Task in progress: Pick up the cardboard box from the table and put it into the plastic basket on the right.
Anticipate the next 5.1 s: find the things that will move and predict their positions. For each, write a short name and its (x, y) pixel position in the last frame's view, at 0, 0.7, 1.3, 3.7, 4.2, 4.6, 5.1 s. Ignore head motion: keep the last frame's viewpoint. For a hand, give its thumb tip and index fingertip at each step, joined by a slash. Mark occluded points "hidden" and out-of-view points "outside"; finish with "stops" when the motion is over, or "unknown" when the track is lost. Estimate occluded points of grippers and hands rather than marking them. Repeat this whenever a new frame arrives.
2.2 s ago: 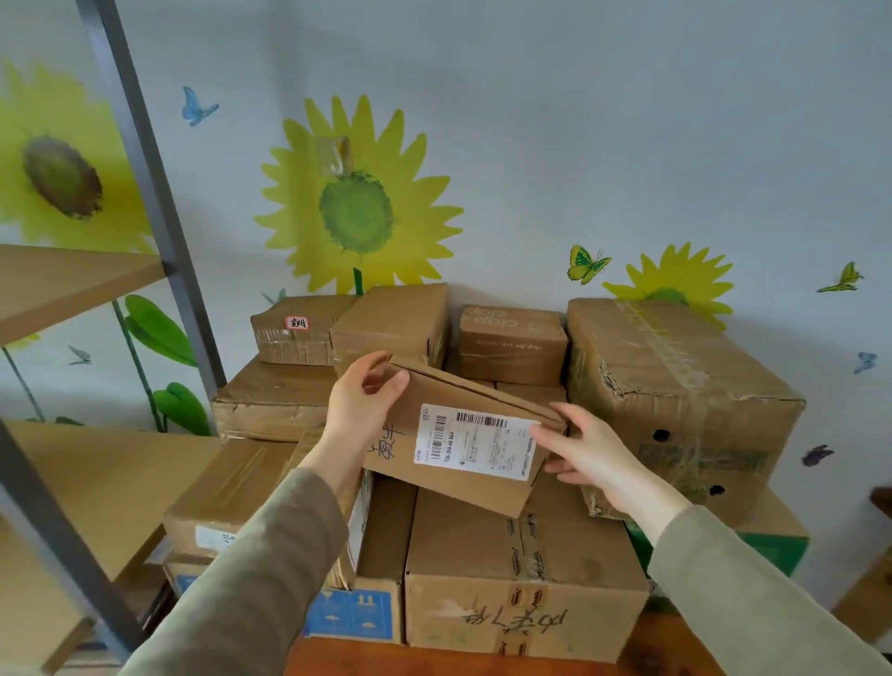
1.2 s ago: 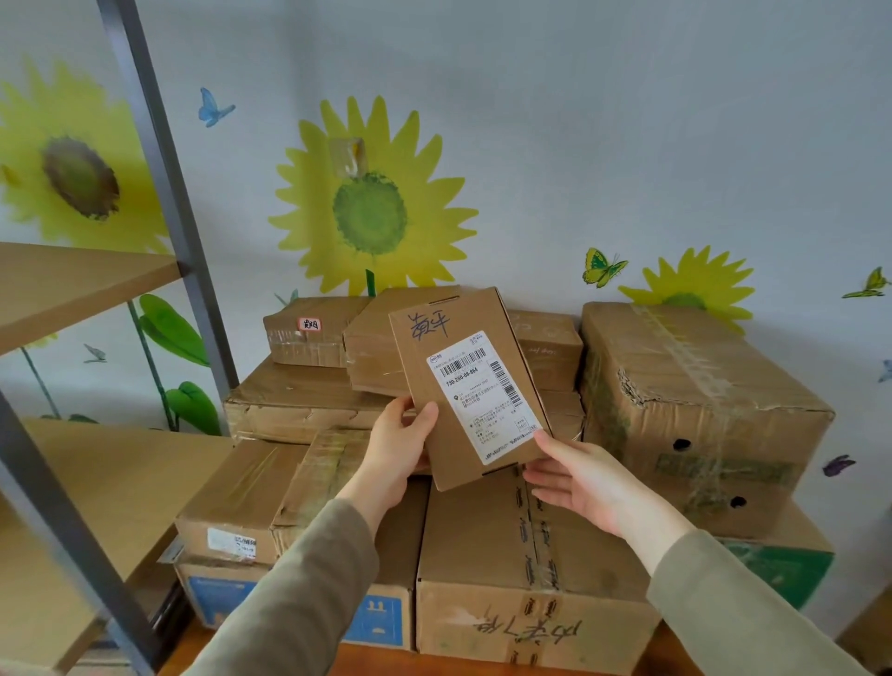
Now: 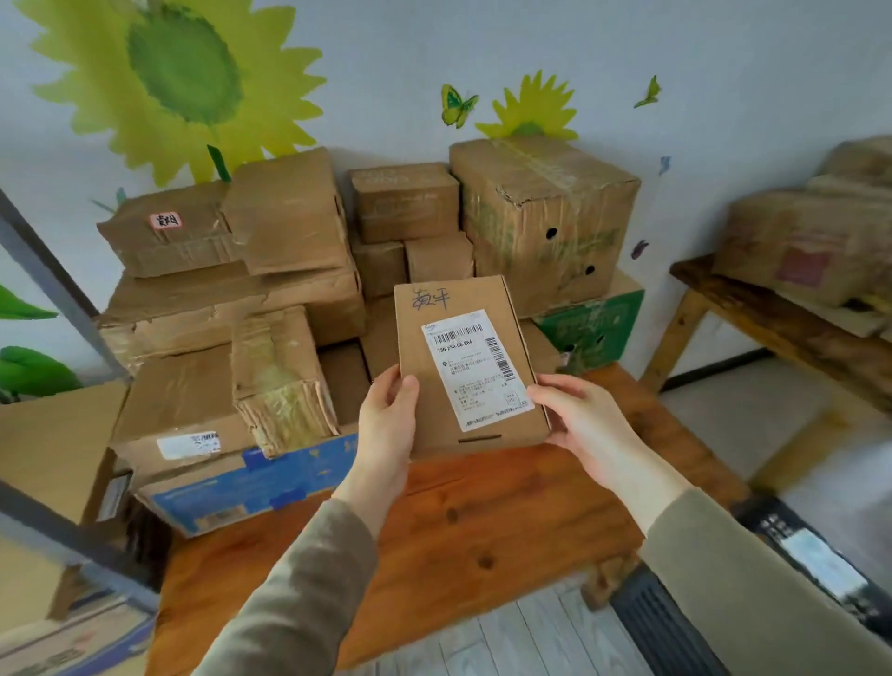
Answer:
flat cardboard box with handwriting and white label: (467, 365) outside outside outside outside stops
left hand: (409, 375)/(401, 363) (868, 569)/(830, 552) outside unknown
right hand: (523, 386)/(522, 372) outside outside outside outside outside outside

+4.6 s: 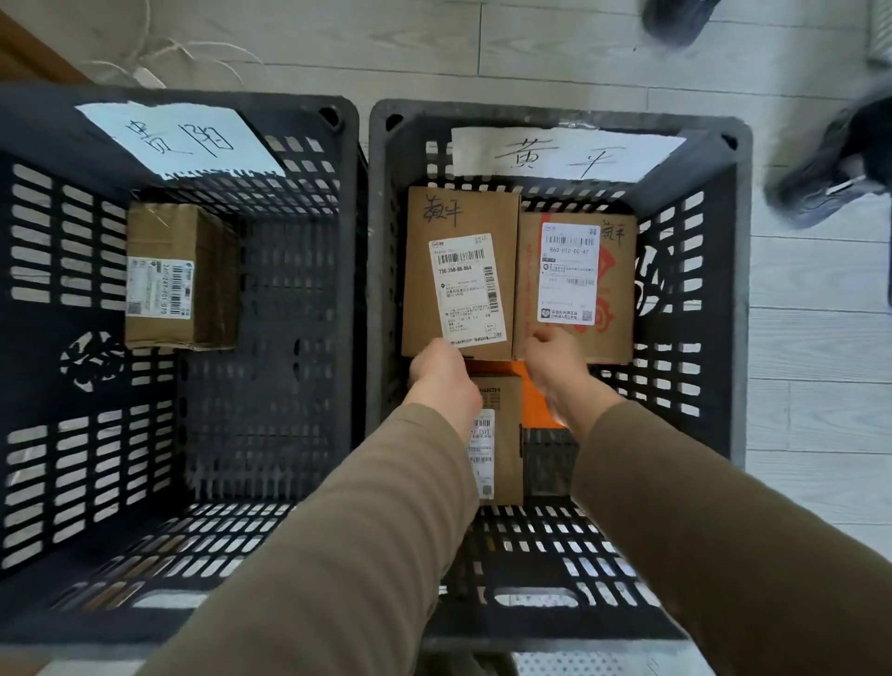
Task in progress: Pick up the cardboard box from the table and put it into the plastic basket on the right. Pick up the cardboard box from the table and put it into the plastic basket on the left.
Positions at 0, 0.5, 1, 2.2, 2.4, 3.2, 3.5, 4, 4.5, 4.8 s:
right hand: (529, 345)/(520, 331) (543, 332)/(542, 316) unknown

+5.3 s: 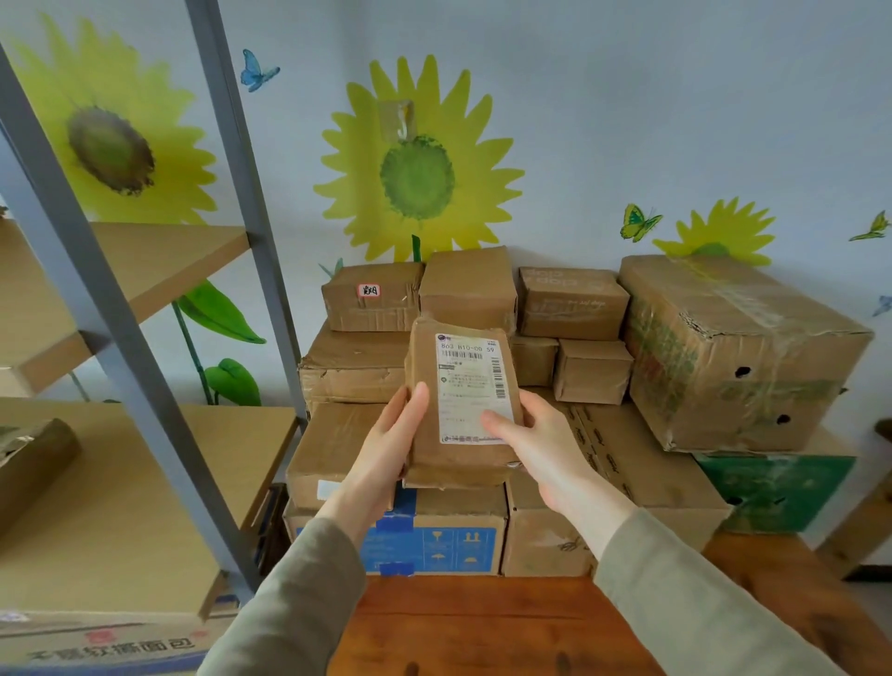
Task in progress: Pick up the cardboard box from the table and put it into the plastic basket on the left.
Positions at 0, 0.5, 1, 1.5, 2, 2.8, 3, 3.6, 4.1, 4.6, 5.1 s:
narrow cardboard box wrapped in yellowish tape: (464, 401) (497, 428) (690, 567) outside outside outside outside outside outside outside outside
left hand: (430, 383)/(426, 384) (458, 412)/(456, 410) (650, 525)/(648, 525) outside outside outside outside outside outside outside outside
right hand: (482, 413)/(486, 391) (527, 438)/(521, 409) (745, 601)/(750, 568) outside outside outside outside outside outside outside outside

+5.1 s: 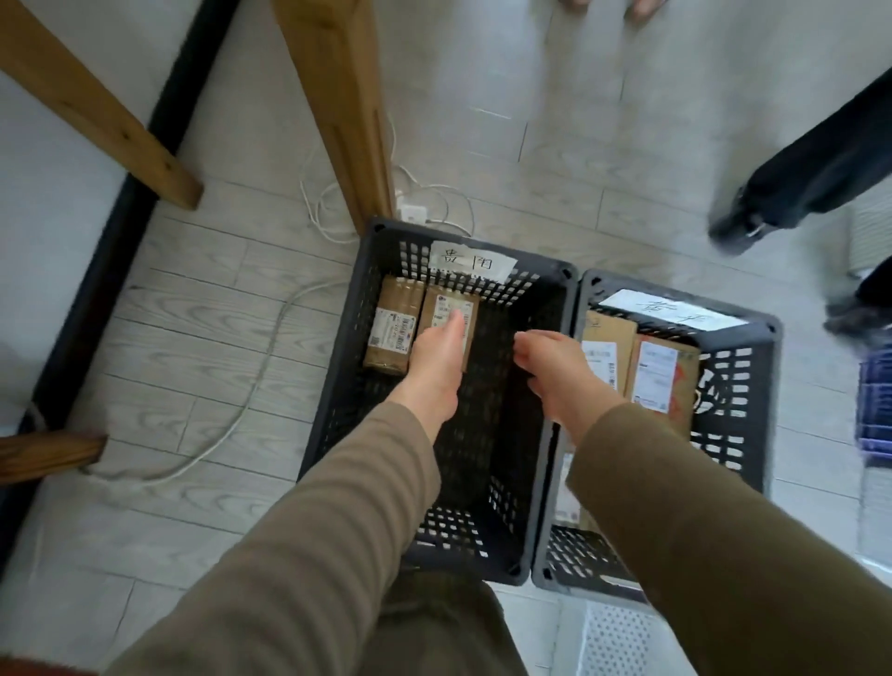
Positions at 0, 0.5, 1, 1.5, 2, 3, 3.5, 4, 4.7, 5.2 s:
left hand: (459, 311)/(460, 323) (457, 402)/(473, 383) unknown
right hand: (513, 337)/(517, 333) (593, 344)/(579, 331) unknown

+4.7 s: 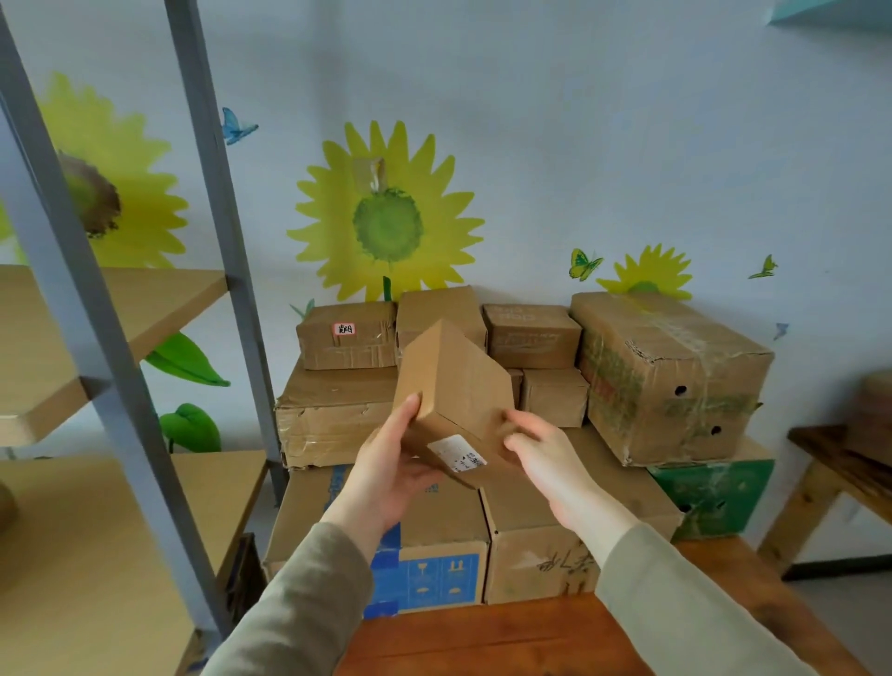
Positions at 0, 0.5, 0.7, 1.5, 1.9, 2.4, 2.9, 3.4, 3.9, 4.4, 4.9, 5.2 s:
small cardboard box with red-bordered sticker: (457, 403) (467, 389) (471, 393) (448, 401) (443, 408) (465, 429) (651, 494) outside outside outside outside outside
left hand: (424, 397)/(431, 410) (421, 403)/(444, 400) (444, 404)/(433, 415) (413, 432)/(392, 415) (409, 433)/(388, 414) (427, 442)/(416, 428) (614, 502)/(612, 486) outside outside outside outside outside
right hand: (508, 433)/(498, 405) (479, 387)/(475, 402) (496, 388)/(483, 391) (513, 411)/(497, 392) (490, 403)/(483, 404) (514, 432)/(502, 432) (721, 513)/(696, 508) outside outside outside outside outside

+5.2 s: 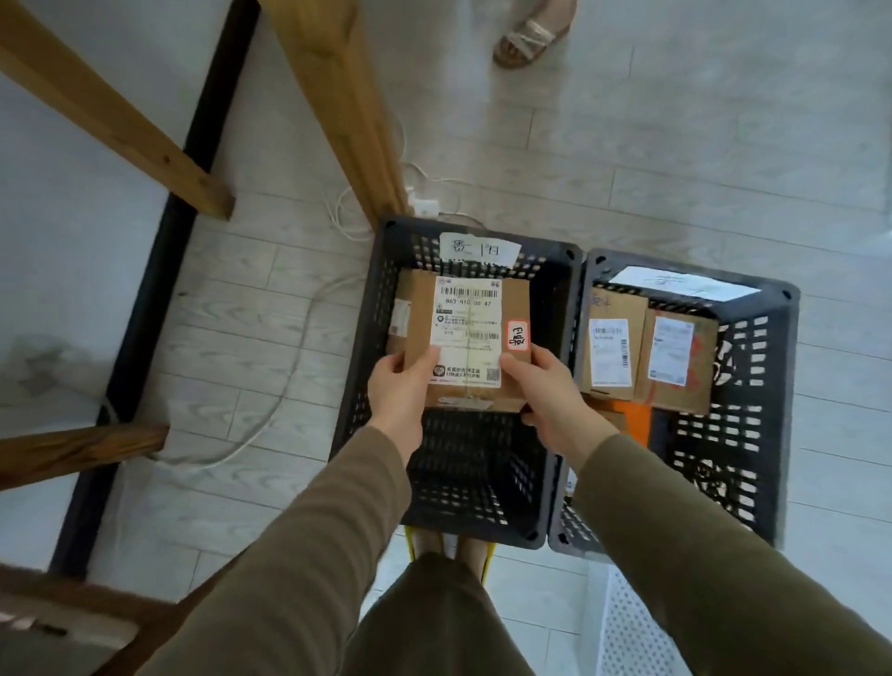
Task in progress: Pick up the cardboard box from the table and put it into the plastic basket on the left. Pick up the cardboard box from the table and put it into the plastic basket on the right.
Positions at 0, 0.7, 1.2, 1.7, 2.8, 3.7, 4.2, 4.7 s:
small cardboard box with red-bordered sticker: (468, 340) (449, 348) (430, 307) (422, 297) (426, 303) (426, 303) (426, 303) hidden
left hand: (436, 350)/(419, 351) (430, 357)/(423, 361) (411, 318)/(411, 327) (403, 308)/(409, 317) (421, 308)/(426, 313) unknown
right hand: (504, 356)/(503, 343) (467, 361)/(470, 362) (448, 321)/(450, 315) (442, 317)/(441, 314) (474, 310)/(478, 314) unknown

